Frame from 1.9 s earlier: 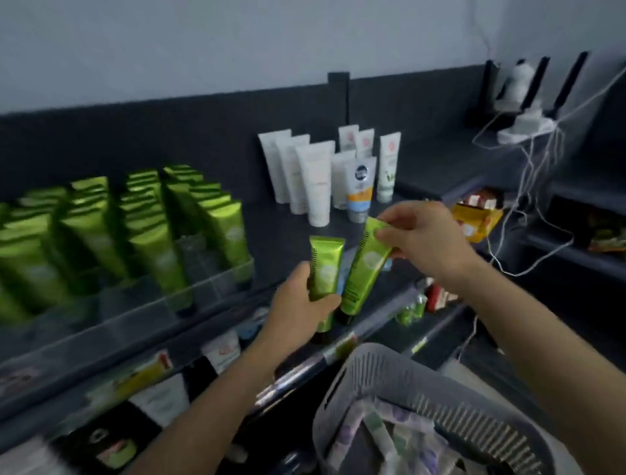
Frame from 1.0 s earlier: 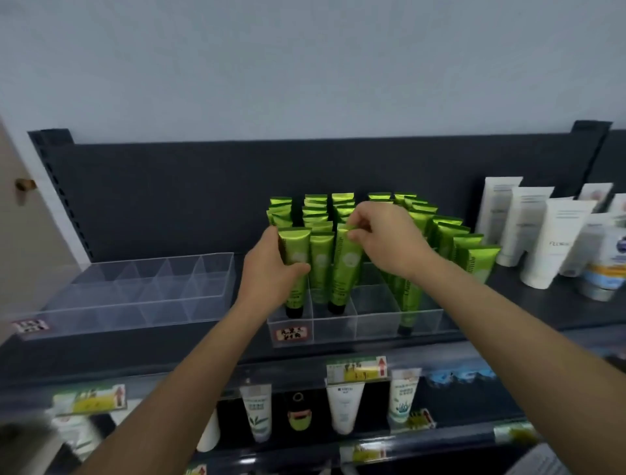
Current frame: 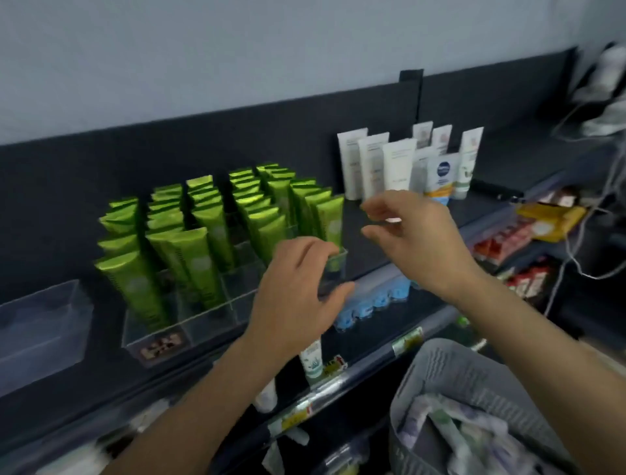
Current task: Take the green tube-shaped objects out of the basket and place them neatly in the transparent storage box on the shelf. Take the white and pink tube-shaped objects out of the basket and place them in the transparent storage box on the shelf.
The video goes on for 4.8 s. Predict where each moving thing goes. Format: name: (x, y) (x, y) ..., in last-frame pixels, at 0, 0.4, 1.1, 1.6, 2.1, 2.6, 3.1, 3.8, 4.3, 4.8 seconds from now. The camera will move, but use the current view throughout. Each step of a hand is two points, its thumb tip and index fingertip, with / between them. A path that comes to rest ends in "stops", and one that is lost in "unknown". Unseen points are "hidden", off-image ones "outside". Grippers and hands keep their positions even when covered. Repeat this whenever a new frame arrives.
shiny green tube: hidden (572, 461) (572, 461) (536, 451) (538, 438) (496, 294) (344, 201) (229, 264) (221, 263) (226, 260)
white tube with green label: (450, 433) (450, 433) (450, 433) (441, 421) (455, 395) (428, 287) (298, 218) (80, 224) outside (10, 250)
left hand: (353, 280)/(333, 253) (479, 386)/(465, 366) (454, 424)/(447, 418) (463, 442)/(437, 431) (465, 420)/(455, 395) (437, 318)/(424, 297) (312, 265)/(291, 228) (100, 228)/(98, 244) (20, 228)/(10, 234) (27, 247)/(7, 240)
right hand: (364, 227)/(363, 207) (516, 350)/(511, 335) (579, 464)/(565, 441) outside/(556, 474) (545, 438)/(553, 450) (498, 286)/(510, 292) (340, 181)/(350, 188) (209, 245)/(220, 237) (188, 245)/(189, 218) (76, 211)/(78, 205)

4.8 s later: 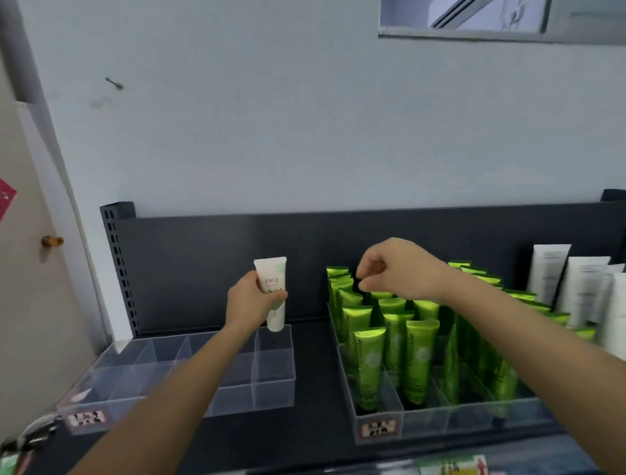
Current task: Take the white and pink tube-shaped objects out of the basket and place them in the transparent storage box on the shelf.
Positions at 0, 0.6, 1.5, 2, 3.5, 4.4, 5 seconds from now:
white tube with green label: (274, 293) (268, 323) hidden hidden hidden (240, 329) (240, 329)
white tube with green label: outside outside outside outside outside (228, 298) (237, 326)
pink tube with purple label: outside outside outside outside outside (297, 338) (282, 347)
left hand: (284, 294)/(272, 285) (281, 329)/(262, 310) outside outside outside (242, 317)/(233, 295) (243, 346)/(238, 322)
right hand: (356, 285)/(356, 279) (362, 286)/(360, 286) outside outside outside (281, 360)/(291, 333) (271, 364)/(282, 337)

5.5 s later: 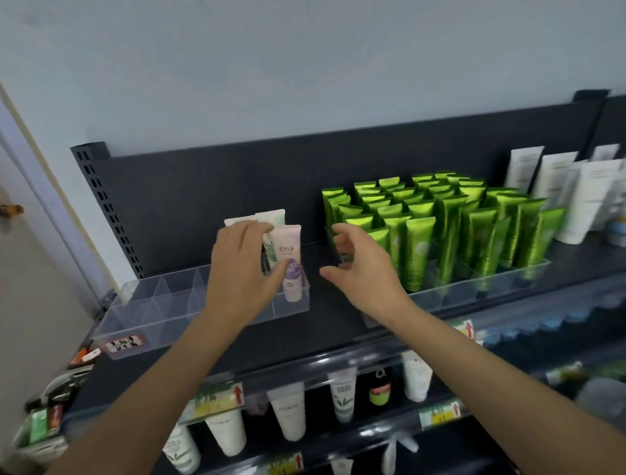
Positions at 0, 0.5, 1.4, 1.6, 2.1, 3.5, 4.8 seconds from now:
white tube with green label: outside outside outside outside outside (573, 259) (208, 257)
pink tube with purple label: outside outside outside outside outside outside (241, 271)
left hand: (283, 260)/(266, 231) (586, 391)/(574, 362) outside outside outside (580, 296)/(558, 257) (220, 274)/(211, 259)
right hand: (319, 268)/(333, 223) (622, 383)/(620, 358) outside outside outside (622, 275)/(625, 254) (238, 278)/(250, 256)

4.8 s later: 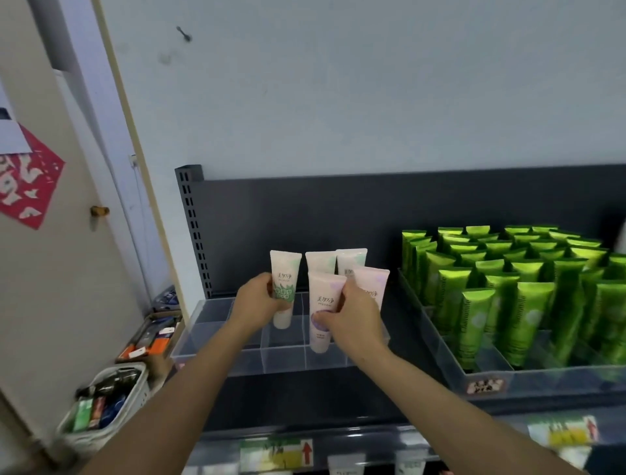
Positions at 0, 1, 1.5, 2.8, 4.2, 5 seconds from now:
pink tube with purple label: outside outside outside outside (613, 436) (200, 295)
white tube with green label: hidden hidden hidden outside outside (263, 275)
left hand: (289, 306)/(281, 288) (503, 364)/(496, 342) outside outside (608, 464)/(615, 423) (225, 303)/(213, 277)
right hand: (313, 315)/(327, 294) (534, 376)/(532, 341) outside outside outside (250, 260)/(260, 241)

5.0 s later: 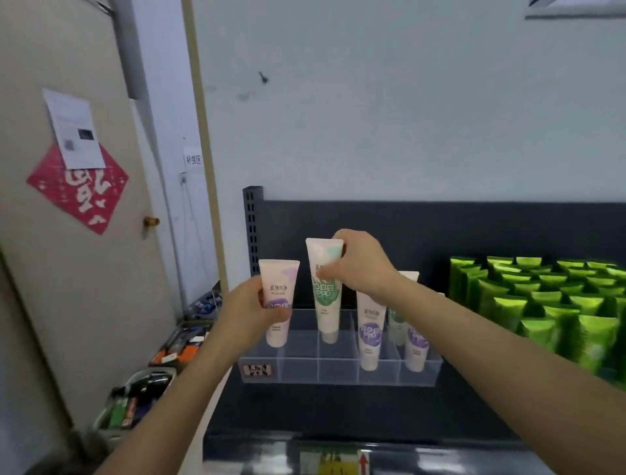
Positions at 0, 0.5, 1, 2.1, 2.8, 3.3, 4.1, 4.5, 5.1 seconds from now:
pink tube with purple label: (278, 302) (275, 308) (292, 310) (341, 344) stops
white tube with green label: (327, 289) (290, 280) (308, 299) hidden hidden hidden hidden hidden hidden
left hand: (293, 312)/(284, 287) (289, 319)/(279, 295) (308, 322)/(297, 299) (364, 305)/(327, 255) outside outside outside outside outside
right hand: (319, 274)/(328, 258) (286, 269)/(291, 260) (302, 278)/(303, 274) (429, 259)/(422, 251) outside outside outside outside outside

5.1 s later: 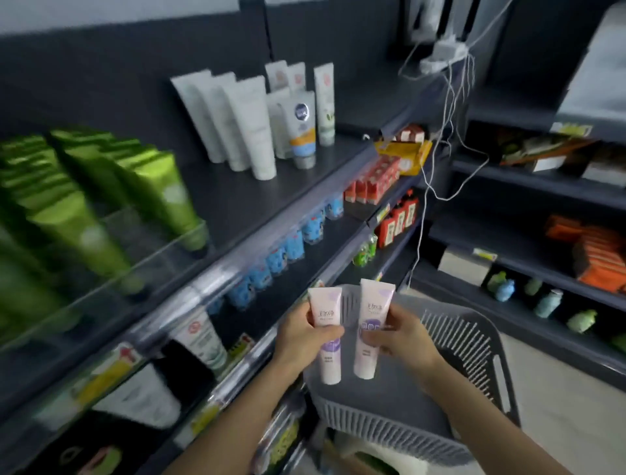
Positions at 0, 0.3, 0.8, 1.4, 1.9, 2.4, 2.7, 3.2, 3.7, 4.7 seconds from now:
pink tube with purple label: (329, 334) (181, 382) hidden hidden hidden hidden hidden hidden hidden hidden
pink tube with purple label: (371, 328) (198, 402) hidden hidden hidden hidden hidden hidden hidden hidden
left hand: (343, 334)/(332, 317) (199, 367)/(187, 341) unknown
right hand: (364, 338)/(366, 321) (225, 358)/(214, 346) unknown

